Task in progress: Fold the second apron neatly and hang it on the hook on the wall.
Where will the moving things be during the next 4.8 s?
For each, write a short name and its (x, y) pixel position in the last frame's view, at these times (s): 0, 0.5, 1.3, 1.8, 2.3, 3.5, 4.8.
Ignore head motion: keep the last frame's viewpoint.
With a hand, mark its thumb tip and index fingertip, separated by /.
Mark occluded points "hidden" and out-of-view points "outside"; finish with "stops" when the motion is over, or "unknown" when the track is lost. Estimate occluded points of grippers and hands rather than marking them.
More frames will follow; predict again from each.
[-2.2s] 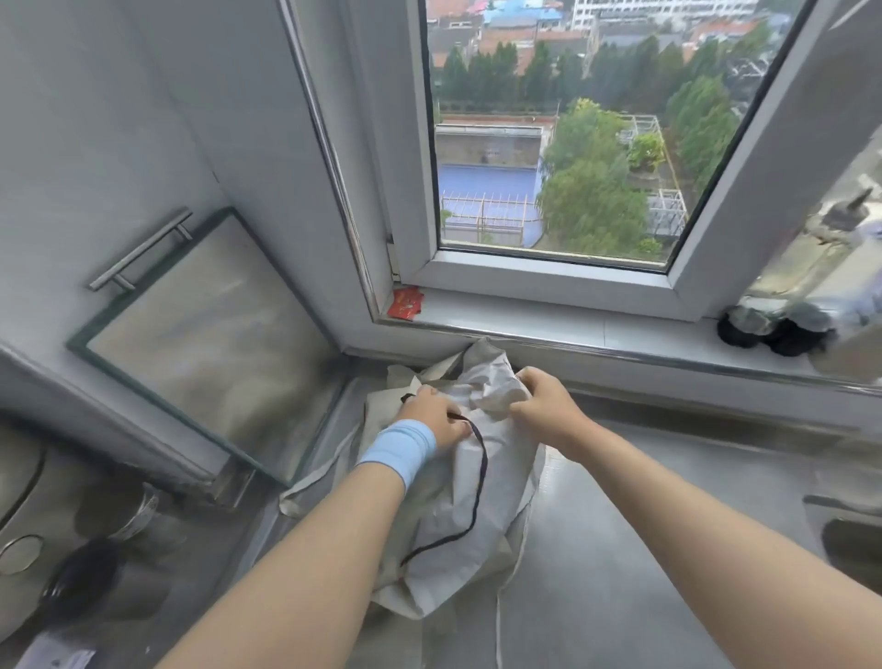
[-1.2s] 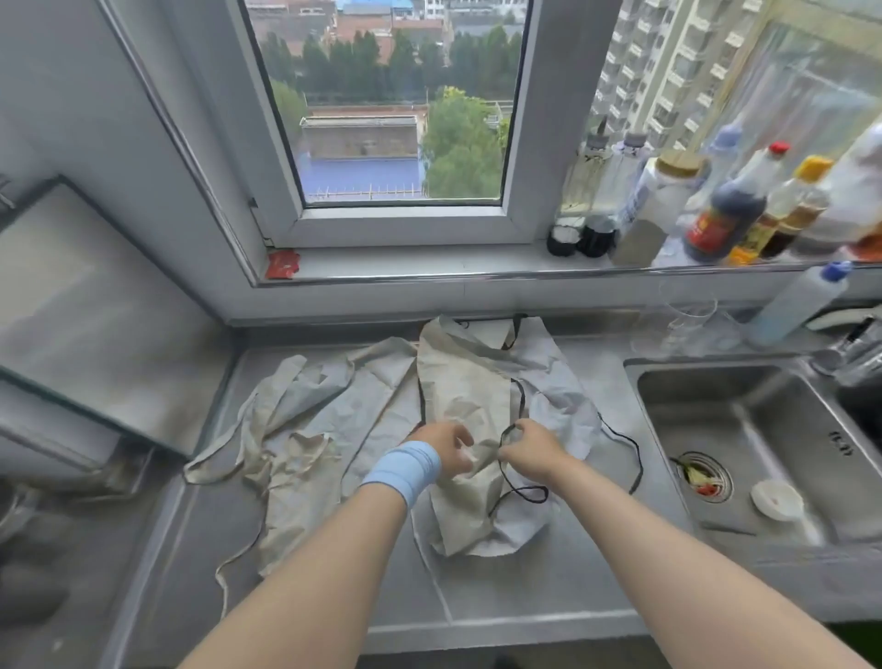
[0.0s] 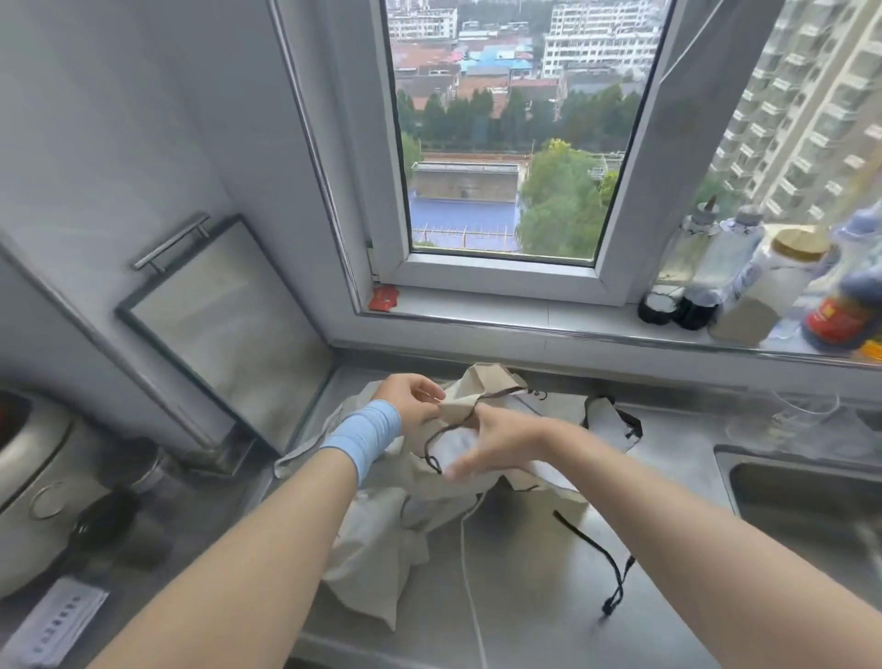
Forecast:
beige apron with black straps: (489, 435) (491, 469) (488, 491) (495, 518) (517, 602) (517, 581) (508, 606)
left hand: (440, 412)/(445, 403) (370, 411)/(381, 404) (407, 512)/(429, 495) (388, 523)/(404, 503) (360, 567)/(356, 553) (415, 557)/(413, 516) (401, 542)/(423, 530)
right hand: (445, 475)/(428, 434) (563, 536)/(555, 524) (422, 591)/(450, 539) (525, 618)/(506, 613) outside (417, 522)/(421, 513) (492, 546)/(484, 523)

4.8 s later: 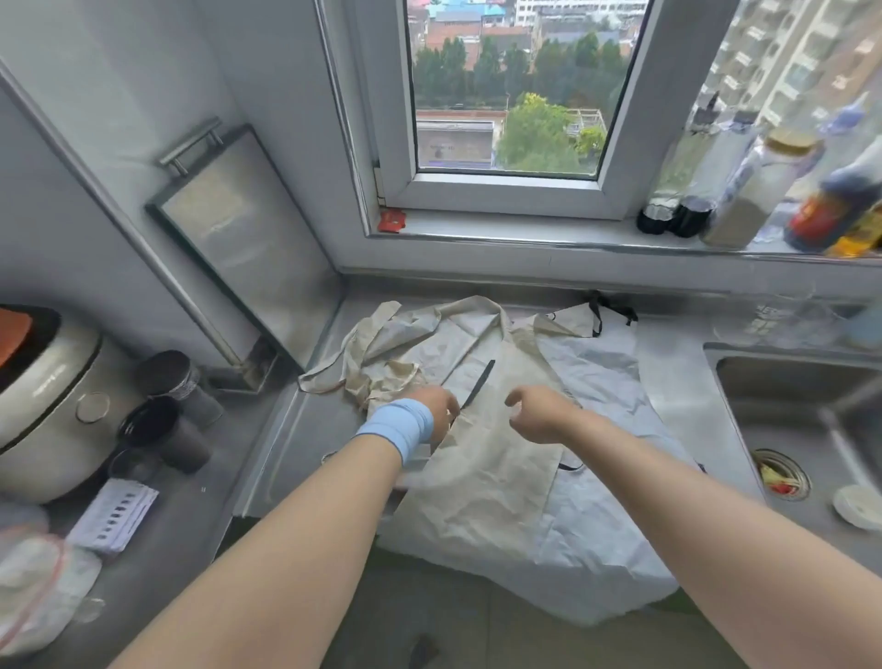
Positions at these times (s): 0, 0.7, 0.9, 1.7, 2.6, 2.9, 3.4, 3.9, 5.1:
beige apron with black straps: (537, 462) (526, 422) (525, 410) (534, 358) (506, 380) (515, 391) (543, 404) (545, 426) (537, 431)
left hand: (439, 416)/(456, 410) (403, 389)/(404, 375) (417, 350)/(412, 351) (493, 278)/(482, 266) (443, 295)/(451, 286) (462, 373)/(456, 342) (473, 383)/(463, 344) (536, 431)/(535, 395) (547, 435)/(536, 439)
right hand: (520, 416)/(509, 403) (449, 386)/(457, 362) (479, 351)/(478, 346) (492, 256)/(494, 262) (478, 351)/(488, 325) (480, 367)/(493, 340) (498, 396)/(501, 367) (601, 434)/(603, 405) (541, 459)/(534, 471)

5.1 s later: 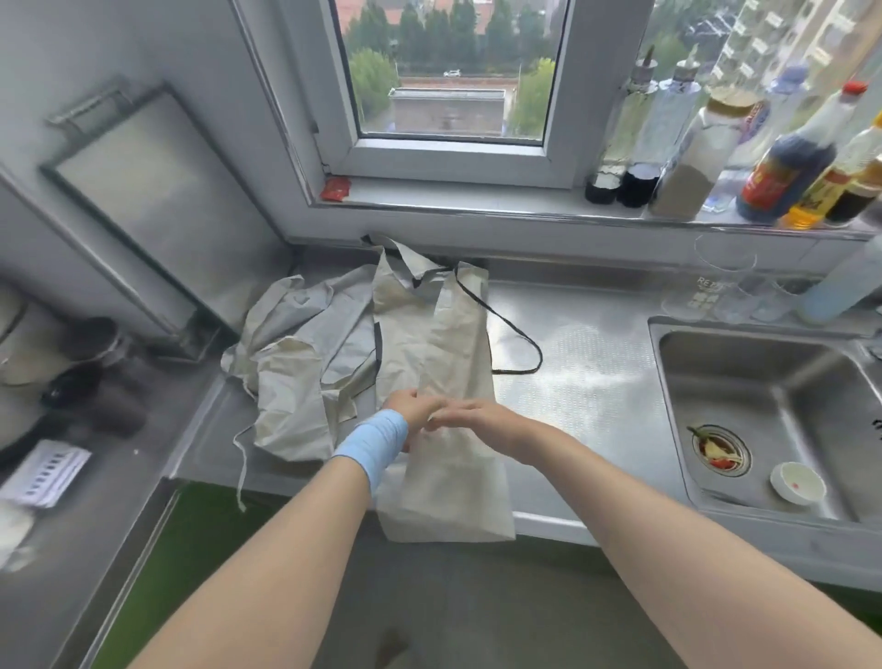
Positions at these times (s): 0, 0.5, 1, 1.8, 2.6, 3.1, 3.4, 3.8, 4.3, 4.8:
beige apron with black straps: (438, 400) (425, 390) (441, 373) (428, 352) (433, 363) (430, 347) (432, 356) (432, 365) (428, 396) (418, 396)
left hand: (449, 405)/(443, 408) (388, 392)/(388, 400) (446, 327)/(456, 300) (377, 295)/(383, 298) (379, 325)/(387, 331) (412, 335)/(428, 335) (383, 300)/(395, 301) (408, 367)/(416, 335) (393, 392)/(399, 374) (379, 509)/(367, 527)
right hand: (431, 427)/(430, 439) (452, 399)/(445, 393) (478, 324)/(478, 297) (410, 272)/(401, 273) (438, 305)/(430, 310) (450, 276)/(453, 285) (417, 309)/(403, 297) (449, 337)/(448, 310) (461, 405)/(455, 376) (453, 513)/(435, 480)

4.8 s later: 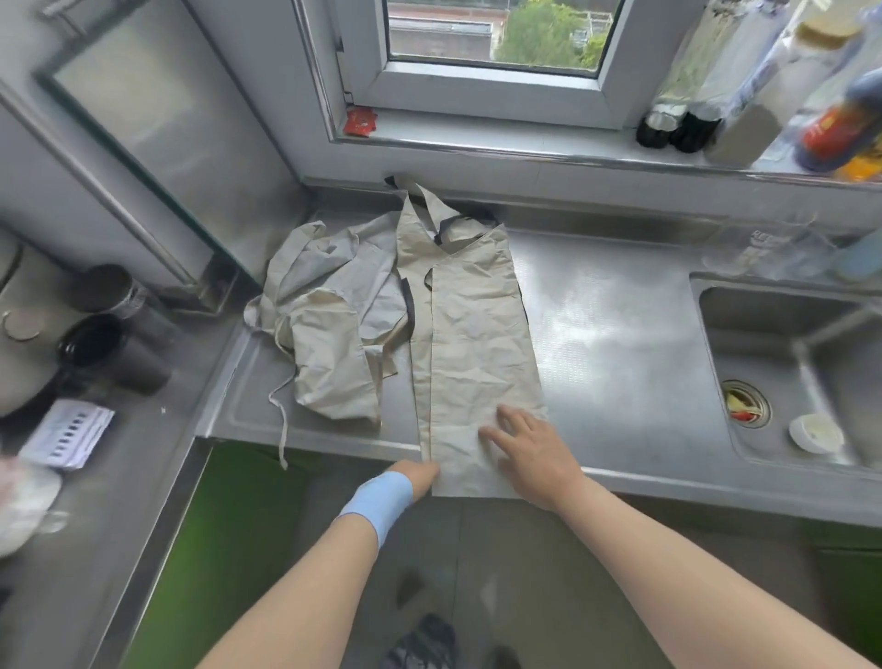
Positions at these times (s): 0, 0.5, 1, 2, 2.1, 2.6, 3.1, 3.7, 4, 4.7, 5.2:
beige apron with black straps: (469, 352) (487, 366) (509, 382) (493, 338) (493, 337) (494, 324) (491, 311) (491, 312) (495, 316) (491, 322) (486, 318)
left hand: (436, 465)/(419, 482) (475, 476)/(470, 482) (475, 445)/(469, 442) (463, 322)/(472, 319) (464, 297)/(474, 300) (474, 253)/(486, 258) (480, 211)/(489, 206) (432, 228)/(456, 210) (446, 269)/(455, 261) (476, 322)/(479, 312) (480, 423)/(473, 375)
right hand: (509, 467)/(489, 436) (544, 491)/(517, 461) (551, 447)/(558, 441) (526, 318)/(513, 315) (525, 301)/(514, 301) (520, 241)/(509, 249) (515, 226)/(492, 224) (517, 253)/(500, 241) (546, 262)/(540, 263) (533, 333)/(517, 309) (537, 419)/(505, 374)

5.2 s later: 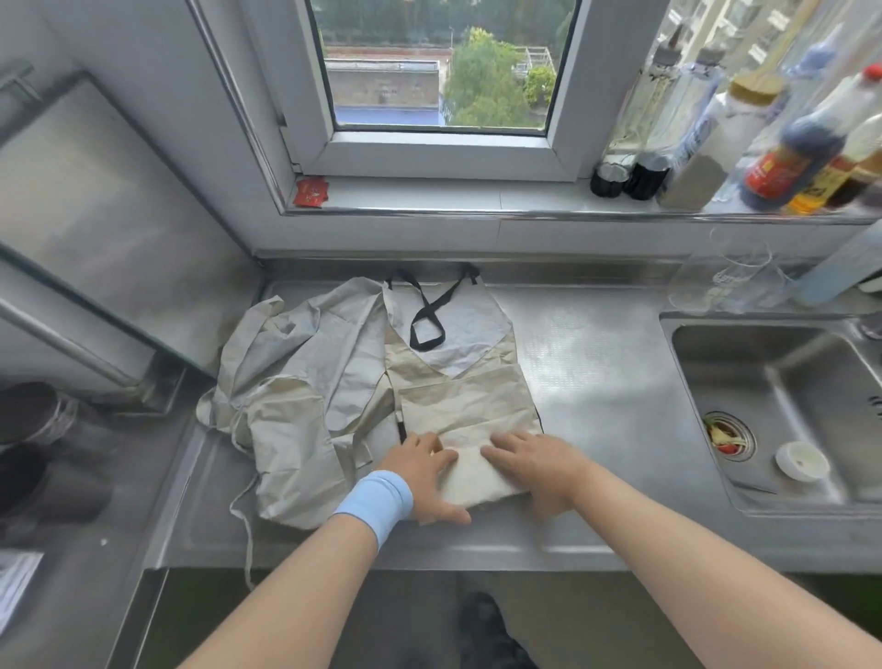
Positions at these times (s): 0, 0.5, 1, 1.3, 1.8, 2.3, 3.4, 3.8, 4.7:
beige apron with black straps: (462, 393) (484, 425) (483, 397) (481, 401) (480, 396) (482, 396) (482, 395) (489, 408) (479, 378)
left hand: (468, 519)/(454, 456) (445, 460)/(431, 456) (448, 416)/(460, 393) (441, 364)/(452, 349) (446, 310)/(454, 305) (456, 332)/(468, 313) (477, 467)/(455, 442) (439, 453)/(448, 453) (472, 373)/(468, 342)
right hand: (528, 502)/(488, 451) (537, 442)/(546, 441) (520, 389)/(508, 380) (500, 347)/(484, 338) (479, 309)/(478, 314) (517, 277)/(515, 256) (500, 467)/(501, 433) (530, 449)/(542, 447) (508, 347)/(513, 328)

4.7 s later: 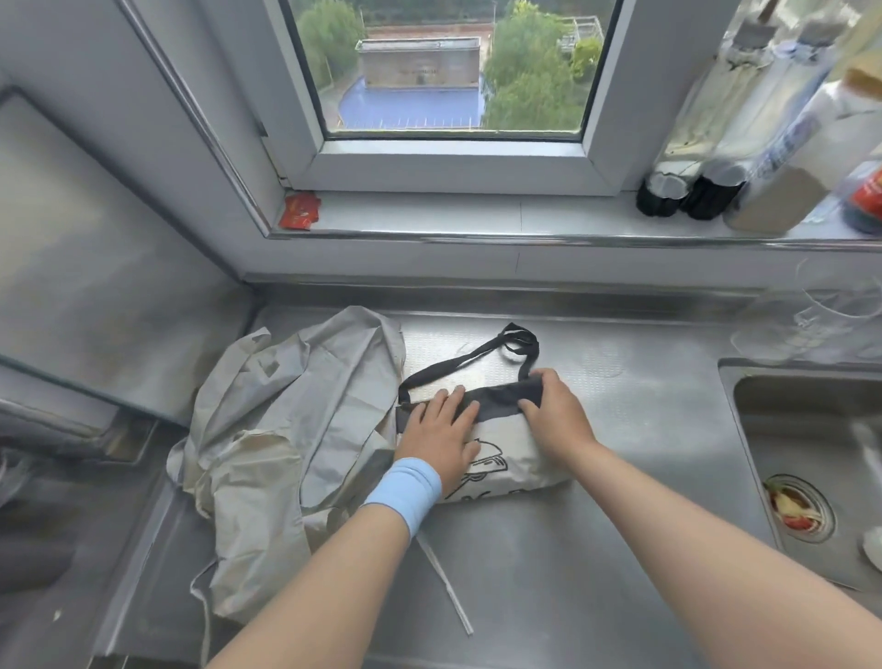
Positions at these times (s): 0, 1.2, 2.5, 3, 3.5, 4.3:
beige apron with black straps: (485, 441) (476, 433) (470, 424) (468, 423) (463, 409) (468, 409)
left hand: (477, 437)/(475, 396) (472, 477)/(455, 446) (446, 427)/(448, 392) (431, 427)/(454, 410) (437, 415)/(426, 419) (466, 429)/(461, 392)
right hand: (523, 403)/(531, 378) (517, 454)/(517, 447) (499, 409)/(486, 373) (491, 429)/(490, 416) (486, 397)/(501, 399) (479, 411)/(470, 377)

